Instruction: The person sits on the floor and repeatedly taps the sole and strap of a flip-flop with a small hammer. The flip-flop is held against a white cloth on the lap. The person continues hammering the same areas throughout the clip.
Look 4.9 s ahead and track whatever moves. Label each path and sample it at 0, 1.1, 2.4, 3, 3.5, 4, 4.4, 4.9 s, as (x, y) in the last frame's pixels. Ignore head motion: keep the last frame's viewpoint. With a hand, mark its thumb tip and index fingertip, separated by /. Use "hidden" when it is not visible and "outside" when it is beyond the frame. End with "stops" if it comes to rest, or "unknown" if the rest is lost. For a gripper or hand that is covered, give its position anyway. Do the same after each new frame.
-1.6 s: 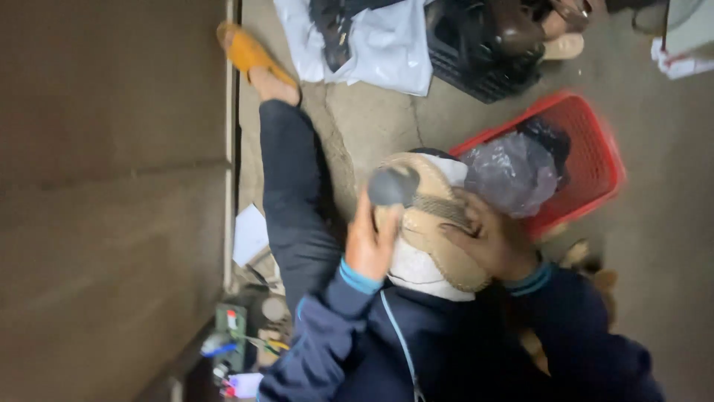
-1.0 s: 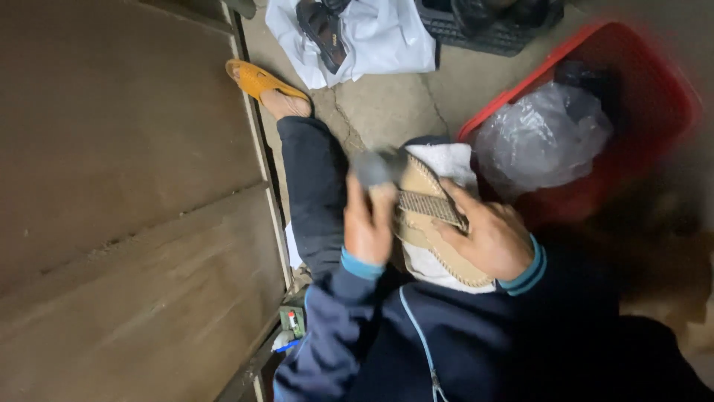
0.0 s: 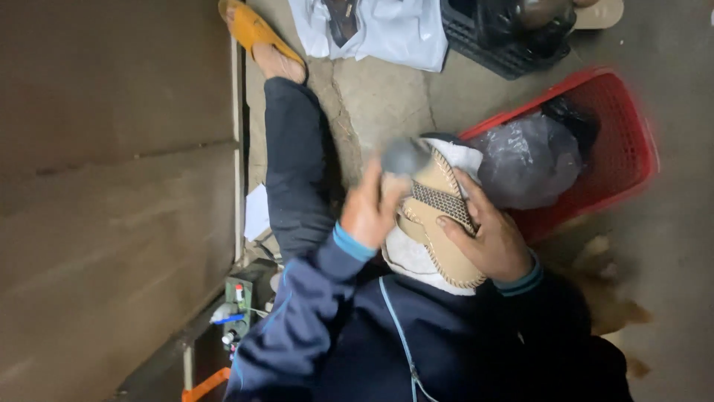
dark rubber mallet with wooden handle: (404, 161) (375, 186) (376, 158) (378, 172) (339, 154) (438, 198) (389, 166) (405, 173)
tan flip-flop with woven strap: (443, 219) (429, 217) (433, 228) (446, 219) (403, 185) (410, 179) (418, 194) (450, 190)
left hand: (404, 176)/(377, 136) (380, 202)/(361, 165) (407, 168)/(365, 150) (398, 176)/(373, 164) (367, 173)/(328, 135) (447, 215)/(415, 168) (418, 184)/(378, 158) (423, 184)/(382, 156)
right hand: (436, 218)/(451, 162) (445, 219)/(450, 176) (430, 175)/(422, 147) (447, 163)/(446, 143) (447, 163)/(466, 123) (462, 212)/(470, 200) (446, 216)/(456, 201) (489, 205)/(497, 184)

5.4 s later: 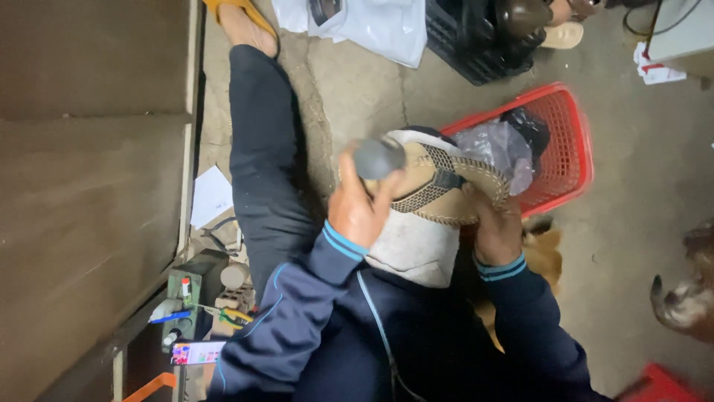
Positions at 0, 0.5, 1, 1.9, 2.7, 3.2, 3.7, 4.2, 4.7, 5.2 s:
dark rubber mallet with wooden handle: (377, 162) (362, 151) (384, 158) (360, 149) (388, 175) (373, 175) (365, 145) (371, 196) (384, 183) (345, 152)
tan flip-flop with woven strap: (435, 183) (429, 187) (462, 199) (454, 197) (462, 200) (460, 199) (455, 198) (458, 196) (429, 177) (423, 181)
left hand: (407, 183)/(364, 151) (394, 167)/(350, 145) (404, 170)/(364, 144) (394, 165)/(347, 139) (403, 180)/(364, 159) (398, 189)/(357, 159) (397, 160)/(357, 138) (388, 204)/(353, 179) (402, 193)/(357, 158) (379, 168)/(328, 147)
right hand: (468, 181)/(471, 168) (466, 189)/(468, 172) (505, 202)/(511, 187) (504, 208)/(514, 193) (511, 206)/(509, 202) (513, 205)/(511, 201) (513, 208)/(510, 204) (509, 204)/(510, 196) (479, 183)/(486, 171) (480, 183)/(483, 170)

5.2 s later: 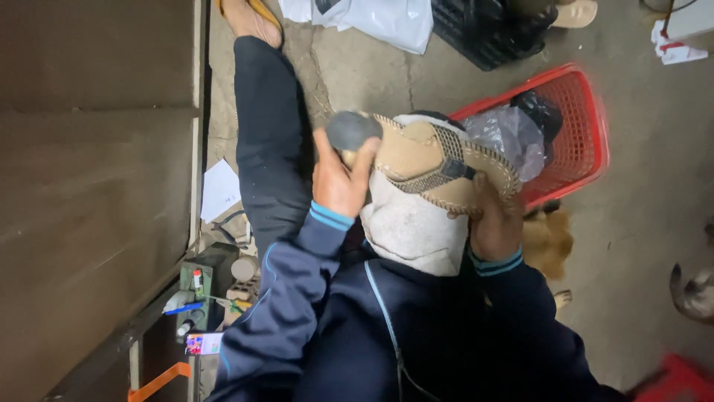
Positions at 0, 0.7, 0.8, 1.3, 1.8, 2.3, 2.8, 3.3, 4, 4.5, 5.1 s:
dark rubber mallet with wooden handle: (353, 134) (390, 158) (389, 163) (384, 113) (379, 140) (258, 192) (238, 192) (231, 148) (237, 143) (174, 206) (325, 134)
tan flip-flop with woven strap: (433, 164) (443, 165) (435, 166) (434, 171) (437, 175) (399, 125) (342, 103) stops
tan flip-flop with woven strap: hidden hidden hidden hidden hidden (254, 129) (254, 129) (254, 129) (249, 127) (201, 170) (376, 166)
left hand: (387, 151)/(335, 130) (413, 175)/(374, 139) (412, 176)/(374, 138) (420, 138)/(376, 111) (394, 150)/(359, 122) (282, 191)/(242, 179) (258, 189)/(219, 178) (247, 149)/(231, 147) (240, 150)/(225, 143) (191, 204)/(177, 195) (340, 156)/(331, 123)
right hand: (492, 166)/(495, 152) (441, 184)/(459, 130) (428, 179)/(445, 125) (428, 180)/(451, 138) (430, 182)/(453, 140) (406, 114)/(418, 92) (348, 83)/(359, 83) (347, 110)/(357, 103) (332, 125)/(329, 97) (412, 138)/(437, 99) (413, 189)/(420, 177)

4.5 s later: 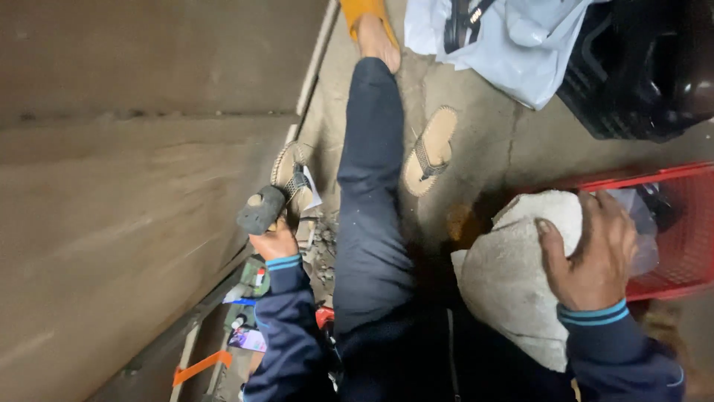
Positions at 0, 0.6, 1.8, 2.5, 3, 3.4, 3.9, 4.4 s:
dark rubber mallet with wooden handle: (262, 212) (460, 205) (511, 233) (547, 270) (504, 252) (499, 252) (529, 228) (522, 197)
tan flip-flop with woven strap: (293, 182) (499, 246) (509, 239) (498, 234) (526, 258) (527, 259) (567, 271) (564, 269)
left hand: (278, 213)/(267, 202) (466, 228)/(470, 196) (530, 255)/(501, 220) (571, 292)/(525, 246) (535, 280)/(496, 239) (523, 267)/(479, 228) (571, 257)/(513, 211) (568, 231)/(507, 190)
right hand: (545, 226)/(583, 195) (537, 282)/(543, 268) (526, 264)/(533, 262) (545, 277)/(544, 289) (569, 309)/(543, 320) (568, 293)/(553, 302) (606, 324)/(597, 315) (595, 330)/(594, 315)

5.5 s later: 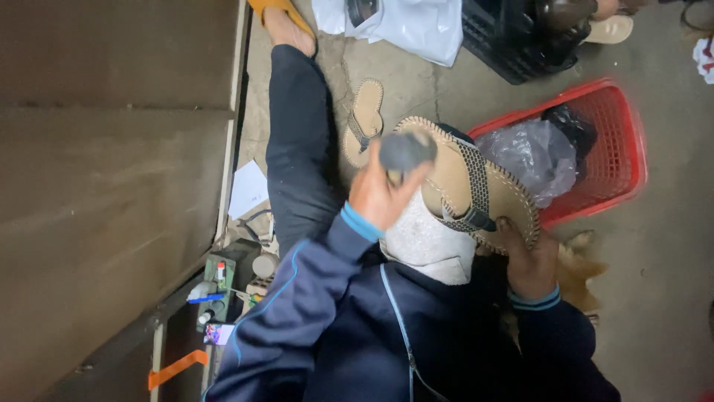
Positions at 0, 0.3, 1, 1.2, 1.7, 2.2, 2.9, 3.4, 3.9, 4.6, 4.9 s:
dark rubber mallet with wooden handle: (405, 153) (410, 129) (393, 179) (368, 139) (394, 134) (401, 159) (381, 164) (388, 163) (418, 153) (375, 140) (377, 144)
tan flip-flop with woven strap: (467, 185) (468, 184) (462, 181) (463, 181) (462, 178) (456, 175) (456, 177) (455, 183) (448, 179) stops
left hand: (428, 160)/(390, 142) (437, 140)/(393, 120) (415, 188)/(380, 162) (401, 153)/(361, 134) (414, 146)/(379, 124) (422, 168)/(386, 142) (407, 170)/(375, 153) (414, 178)/(379, 156) (432, 164)/(394, 134) (403, 150)/(367, 137) (401, 152)/(370, 143)
right hand: (508, 220)/(502, 212) (503, 228)/(502, 217) (500, 219)/(501, 209) (496, 220)/(500, 208) (476, 221)/(478, 212) (481, 212)/(477, 210) (481, 219)/(480, 210) (497, 208)/(507, 169) (445, 177)/(457, 138) (441, 175)/(457, 136) (439, 178)/(457, 139)

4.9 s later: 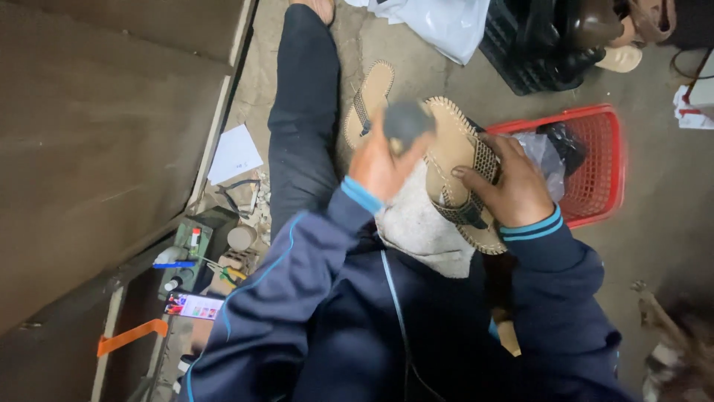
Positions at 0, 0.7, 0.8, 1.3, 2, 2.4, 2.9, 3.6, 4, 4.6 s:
dark rubber mallet with wooden handle: (407, 125) (418, 95) (443, 135) (424, 112) (429, 156) (421, 158) (422, 152) (423, 150) (425, 152) (425, 118)
tan flip-flop with woven strap: (460, 175) (456, 189) (464, 206) (461, 200) (467, 204) (471, 202) (474, 198) (462, 204) (462, 208) (461, 210)
left hand: (433, 137)/(397, 123) (445, 118)/(404, 94) (460, 150)/(426, 118) (450, 136)/(406, 107) (451, 175)/(415, 143) (441, 174)/(409, 147) (441, 173)/(417, 142) (445, 163)/(413, 140) (451, 156)/(421, 136) (453, 122)/(421, 105)
right hand: (457, 172)/(479, 136) (457, 190)/(484, 158) (457, 197)/(483, 163) (454, 200)/(484, 166) (461, 202)/(492, 167) (467, 189)/(497, 150) (470, 146)/(493, 139) (461, 151)/(481, 139) (461, 153)/(483, 134) (456, 161)/(479, 138)

